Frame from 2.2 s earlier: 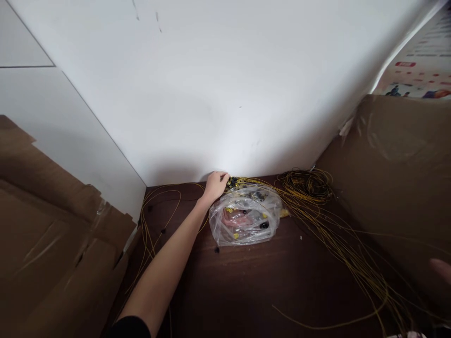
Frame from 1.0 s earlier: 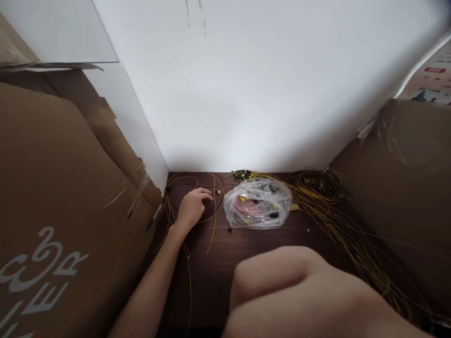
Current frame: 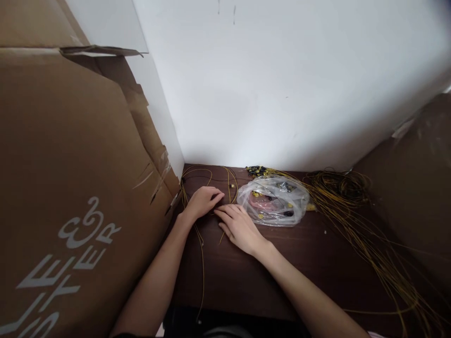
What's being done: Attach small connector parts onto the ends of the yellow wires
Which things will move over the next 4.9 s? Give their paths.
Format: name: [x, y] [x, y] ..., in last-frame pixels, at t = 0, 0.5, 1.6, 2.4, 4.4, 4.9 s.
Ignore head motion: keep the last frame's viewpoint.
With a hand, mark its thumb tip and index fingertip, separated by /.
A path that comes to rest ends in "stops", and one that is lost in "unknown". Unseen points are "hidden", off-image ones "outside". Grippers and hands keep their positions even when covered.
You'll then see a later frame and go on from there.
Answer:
left hand: [224, 195]/[224, 200] [226, 198]/[227, 201] [206, 188]/[207, 180] [200, 191]/[203, 174] [215, 191]/[222, 190] [216, 191]/[222, 190]
right hand: [221, 223]/[213, 212] [229, 217]/[228, 220] [233, 212]/[233, 219] [233, 215]/[230, 219] unknown

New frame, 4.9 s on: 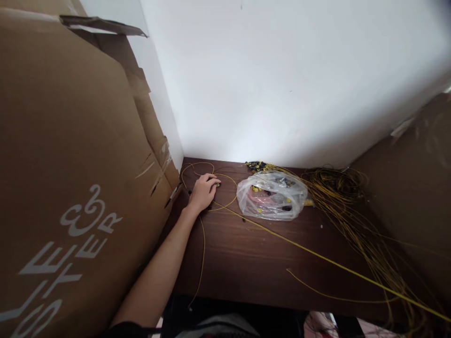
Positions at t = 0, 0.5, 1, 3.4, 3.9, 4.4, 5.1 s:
yellow wire: hidden [272, 232] [276, 224] hidden hidden hidden [309, 243]

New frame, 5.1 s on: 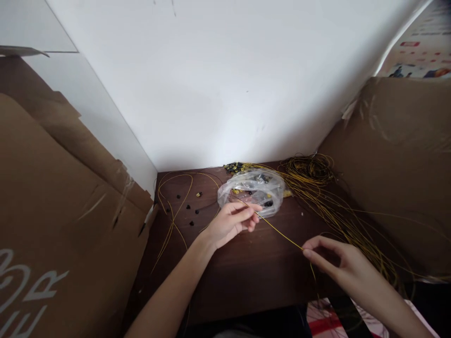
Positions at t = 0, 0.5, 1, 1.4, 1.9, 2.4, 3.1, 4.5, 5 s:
yellow wire: [289, 240] [281, 263] [275, 262] [280, 260] [280, 264] [281, 263] [281, 262] [279, 266] [279, 272]
left hand: [254, 213]/[261, 211] [245, 201]/[250, 203] [251, 206]/[255, 208] [241, 199]/[244, 196] [246, 203]/[248, 199] [246, 204]/[246, 202] [243, 200]/[244, 199] [245, 203]/[246, 203] [247, 205]/[248, 207]
right hand: [304, 250]/[304, 256] [316, 264]/[315, 266] [256, 205]/[254, 206] [247, 209]/[249, 217] [250, 207]/[251, 215] [251, 207]/[251, 214] [251, 207]/[250, 213] [251, 207]/[249, 212] [250, 209]/[248, 209]

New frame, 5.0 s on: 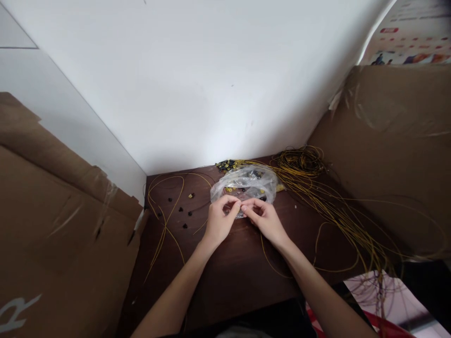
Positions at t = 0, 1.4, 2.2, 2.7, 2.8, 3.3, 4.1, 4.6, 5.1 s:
yellow wire: [275, 269] [277, 274] [275, 278] [278, 275] [278, 276] [276, 277] [277, 263] [272, 249] [269, 257]
left hand: [240, 203]/[241, 205] [241, 207]/[244, 207] [246, 211]/[250, 212] [243, 212]/[255, 200] [242, 211]/[254, 199] [244, 207]/[247, 208] [233, 207]/[239, 201] [231, 209]/[230, 189] [236, 207]/[236, 192]
right hand: [243, 207]/[241, 208] [245, 208]/[245, 212] [246, 213]/[243, 212] [249, 204]/[249, 210] [249, 203]/[251, 211] [247, 206]/[246, 211] [246, 189]/[248, 193] [242, 184]/[241, 187] [236, 190]/[238, 193]

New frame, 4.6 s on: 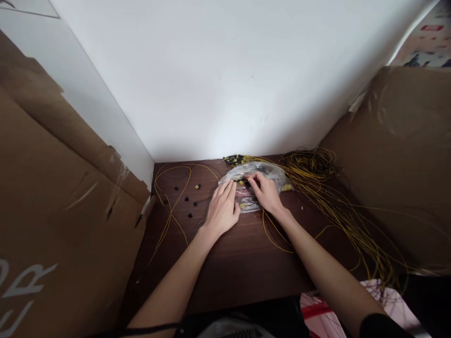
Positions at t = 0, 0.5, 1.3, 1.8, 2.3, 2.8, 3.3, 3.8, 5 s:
yellow wire: [276, 245] [273, 252] [272, 253] [275, 251] [275, 252] [274, 253] [274, 256] stops
small black connector: hidden hidden hidden hidden [239, 196] [239, 189] [230, 183] [237, 188] [240, 190]
left hand: [237, 203]/[238, 183] [242, 201]/[243, 186] [235, 191]/[237, 192] [240, 199]/[243, 196] [238, 198]/[240, 198] [237, 194]/[240, 190] [230, 186]/[233, 181] [236, 191]/[240, 187] [240, 193]/[242, 189]
right hand: [251, 179]/[249, 182] [245, 184]/[245, 188] [247, 182]/[247, 186] [256, 175]/[256, 181] [254, 177]/[254, 182] [244, 185]/[243, 188] [241, 188]/[241, 192] [242, 189]/[241, 193] [243, 191]/[244, 195]

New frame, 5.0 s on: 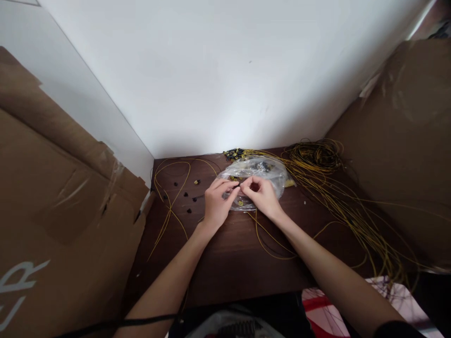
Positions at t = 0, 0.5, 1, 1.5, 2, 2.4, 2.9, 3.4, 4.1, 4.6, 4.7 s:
yellow wire: [272, 254] [273, 254] [274, 254] [273, 253] [275, 250] [277, 246] [278, 242] [277, 235] [274, 226] [274, 219] [273, 219]
right hand: [241, 186]/[243, 190] [240, 186]/[245, 179] [240, 188]/[252, 188] [242, 184]/[244, 187] [241, 186]/[243, 193] stops

